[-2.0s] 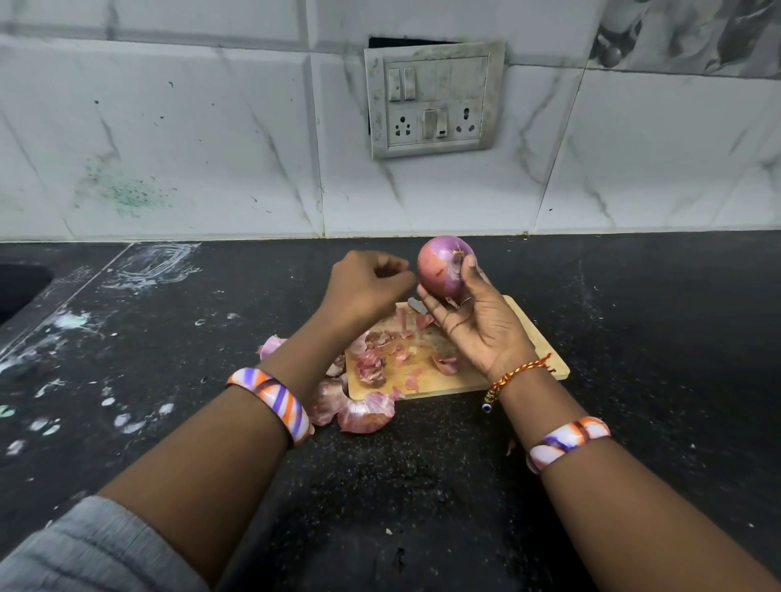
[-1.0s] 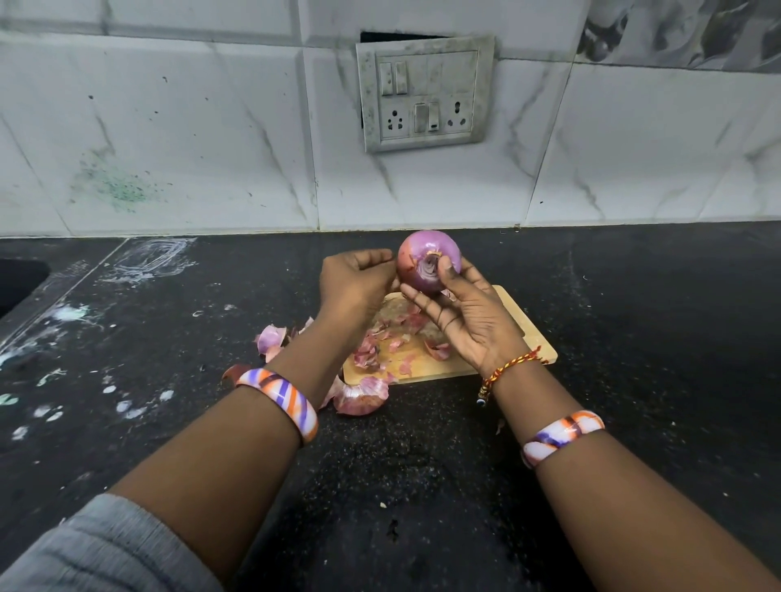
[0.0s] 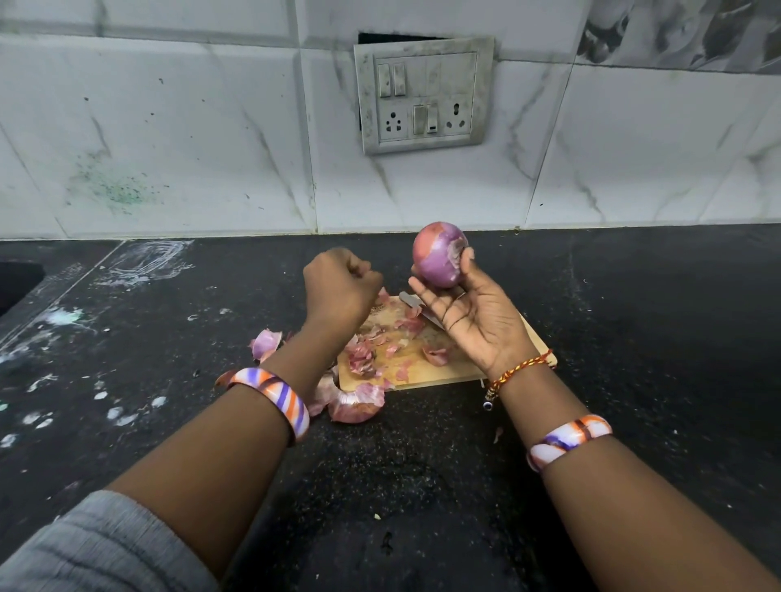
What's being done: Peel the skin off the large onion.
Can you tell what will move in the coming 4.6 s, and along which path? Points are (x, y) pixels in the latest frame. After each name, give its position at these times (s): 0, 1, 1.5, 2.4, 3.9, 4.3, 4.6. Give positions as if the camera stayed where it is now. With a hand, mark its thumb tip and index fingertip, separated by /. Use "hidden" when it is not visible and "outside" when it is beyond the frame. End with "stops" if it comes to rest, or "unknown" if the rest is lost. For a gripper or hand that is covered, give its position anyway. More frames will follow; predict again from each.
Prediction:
large red onion: (439, 254) (429, 276) (433, 272) (428, 279) (423, 281) (427, 275) (429, 279)
left hand: (364, 275)/(371, 284) (420, 285)/(413, 291) (407, 272)/(416, 274) (409, 281)/(396, 303) (404, 282)/(394, 298) (408, 260)/(396, 286) (397, 277)/(386, 291)
right hand: (451, 248)/(433, 252) (438, 272)/(431, 272) (444, 266)/(431, 268) (440, 274)/(432, 272) (434, 278)/(425, 277) (440, 270)/(432, 267) (437, 277)/(430, 272)

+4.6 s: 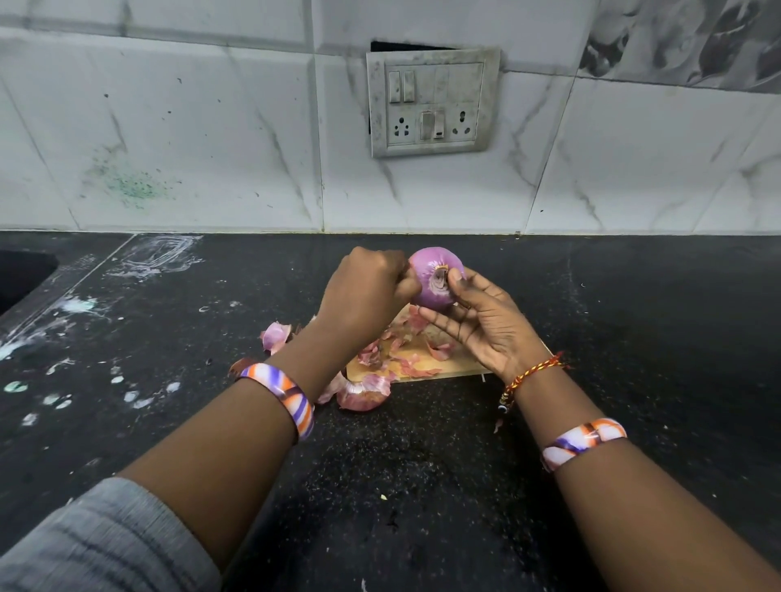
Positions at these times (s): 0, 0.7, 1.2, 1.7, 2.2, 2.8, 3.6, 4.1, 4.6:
large red onion: (436, 276) (442, 270) (443, 271) (435, 273) (430, 287) (435, 283) (453, 285) (445, 301) (437, 291)
left hand: (405, 274)/(395, 287) (403, 283)/(402, 277) (414, 263)/(416, 267) (420, 261)/(410, 256) (376, 270)/(403, 267) (436, 291)/(418, 286) (421, 273)/(414, 278) (382, 288)/(392, 287) (429, 297)/(412, 294)
right hand: (444, 274)/(437, 270) (458, 263)/(443, 266) (454, 264)/(444, 268) (439, 261)/(429, 258) (439, 278)/(417, 274) (415, 314)/(427, 253) (428, 311)/(448, 259) (435, 317)/(448, 273) (420, 320)/(435, 267)

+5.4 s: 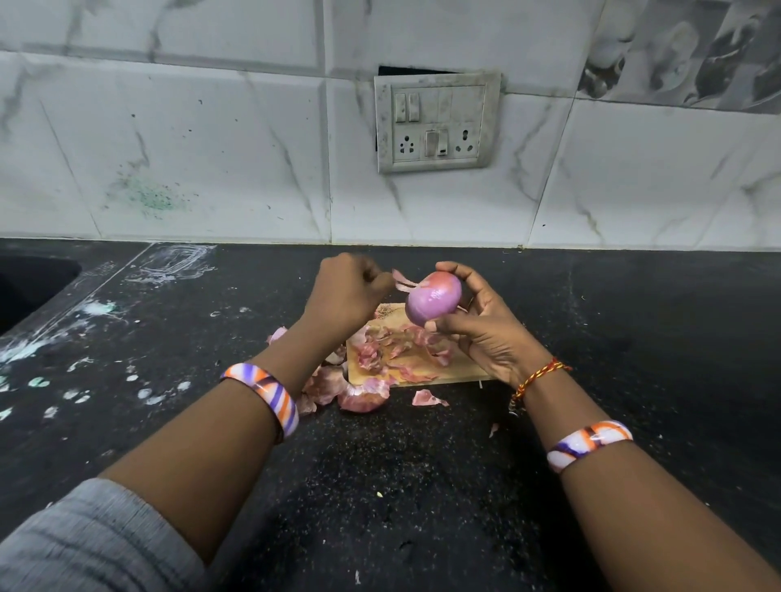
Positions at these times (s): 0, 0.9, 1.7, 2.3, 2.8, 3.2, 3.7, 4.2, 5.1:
large red onion: (434, 298) (433, 300) (451, 294) (451, 298) (446, 299) (448, 293) (446, 291) (445, 293) (449, 277)
left hand: (380, 273)/(379, 297) (409, 295)/(410, 300) (404, 278)/(419, 277) (433, 289)/(432, 290) (421, 284)/(420, 295) (427, 281)/(426, 288) (432, 279)/(428, 286) (424, 278)/(424, 284) (429, 269)/(429, 273)
right hand: (425, 332)/(433, 268) (422, 333)/(430, 273) (414, 333)/(442, 268) (414, 334)/(444, 268) (408, 336)/(443, 270) (407, 326)/(440, 263) (407, 323)/(440, 262) (408, 327)/(438, 264) (409, 308)/(443, 249)

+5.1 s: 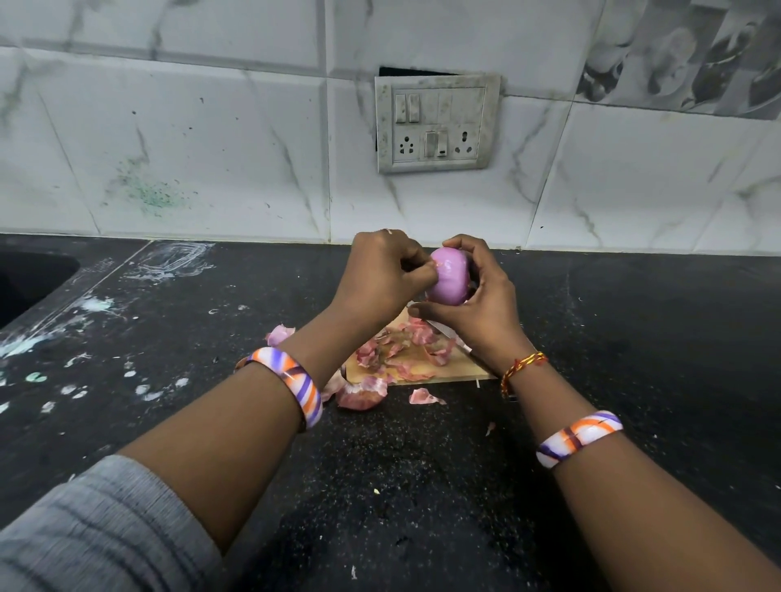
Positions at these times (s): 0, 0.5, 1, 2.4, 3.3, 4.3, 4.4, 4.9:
large red onion: (447, 276) (451, 264) (443, 260) (453, 257) (460, 248) (437, 282) (439, 281) (452, 277)
left hand: (427, 267)/(427, 272) (412, 243)/(420, 252) (430, 250)/(426, 257) (464, 261)/(461, 237) (408, 226)/(429, 215) (433, 288)/(415, 289) (432, 287)/(409, 290) (438, 276)/(439, 271)
right hand: (407, 307)/(441, 248) (405, 297)/(447, 238) (398, 292)/(437, 231) (472, 222)/(430, 239) (482, 222)/(436, 240) (444, 253)/(422, 273) (446, 252)/(424, 273) (462, 249)/(441, 262)

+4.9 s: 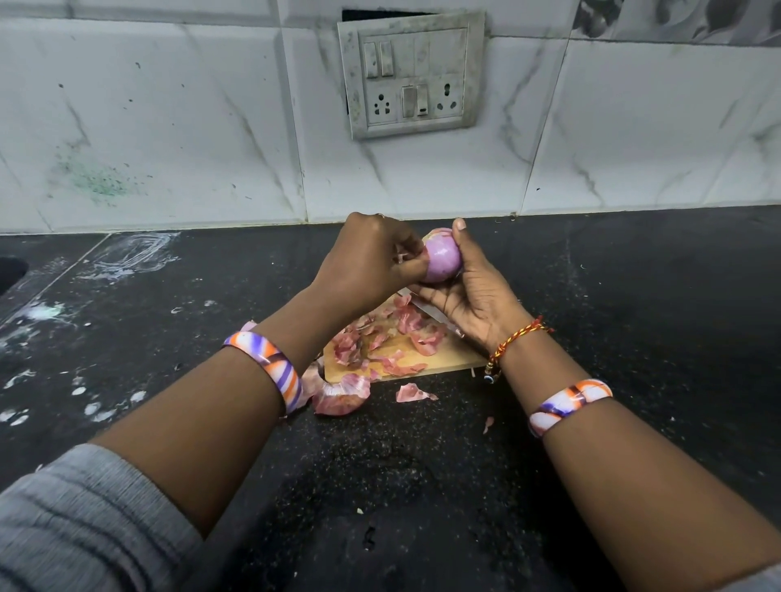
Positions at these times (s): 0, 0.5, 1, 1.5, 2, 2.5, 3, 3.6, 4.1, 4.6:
large red onion: (438, 255) (427, 247) (427, 245) (434, 246) (425, 252) (422, 255) (419, 263) (411, 277) (410, 283) (410, 276)
left hand: (421, 255)/(422, 250) (421, 245)/(397, 241) (372, 231)/(355, 250) (400, 235)/(411, 236) (395, 255)/(400, 259) (392, 259)/(394, 261) (354, 242)/(361, 237) (399, 261)/(399, 256) (393, 266)/(385, 277) (391, 251)/(381, 284)
right hand: (448, 222)/(426, 238) (435, 217)/(414, 231) (440, 217)/(412, 232) (456, 215)/(407, 236) (439, 220)/(406, 240) (437, 221)/(403, 243) (441, 260)/(401, 232) (436, 280)/(391, 229) (416, 302)/(387, 233) (412, 314)/(392, 228)

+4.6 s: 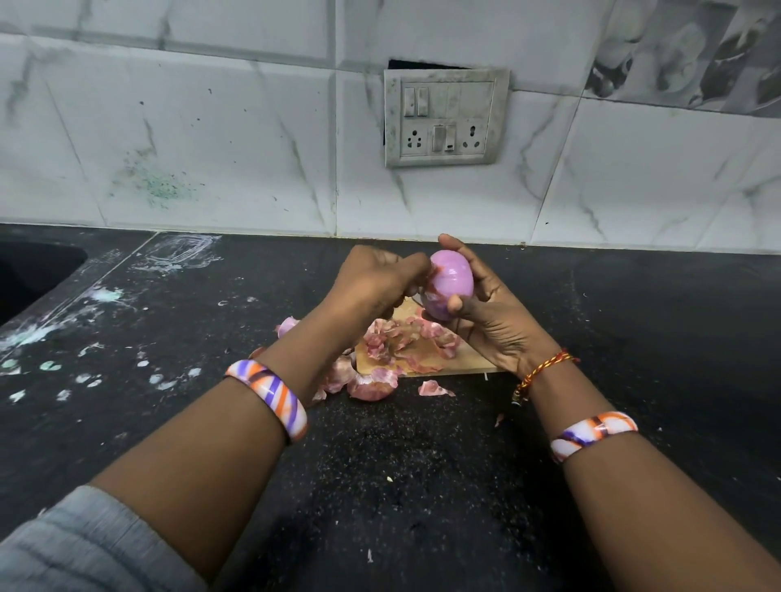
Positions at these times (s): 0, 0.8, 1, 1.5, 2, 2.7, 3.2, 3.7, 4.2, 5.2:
large red onion: (447, 283) (441, 282) (436, 285) (443, 262) (450, 275) (459, 272) (456, 270) (454, 264) (450, 270) (450, 283)
left hand: (430, 262)/(421, 289) (421, 279)/(416, 292) (409, 283)/(408, 291) (422, 256)/(419, 266) (427, 265)/(428, 273) (442, 254)/(439, 257) (438, 256)/(439, 257) (441, 247)/(434, 262) (431, 258)/(419, 272) (423, 244)/(436, 253)
right hand: (454, 310)/(433, 243) (422, 321)/(421, 248) (418, 325)/(415, 249) (433, 300)/(424, 225) (437, 312)/(431, 240) (466, 272)/(437, 230) (451, 276)/(438, 227) (450, 274)/(438, 219) (441, 283)/(438, 228) (473, 233)/(424, 276)

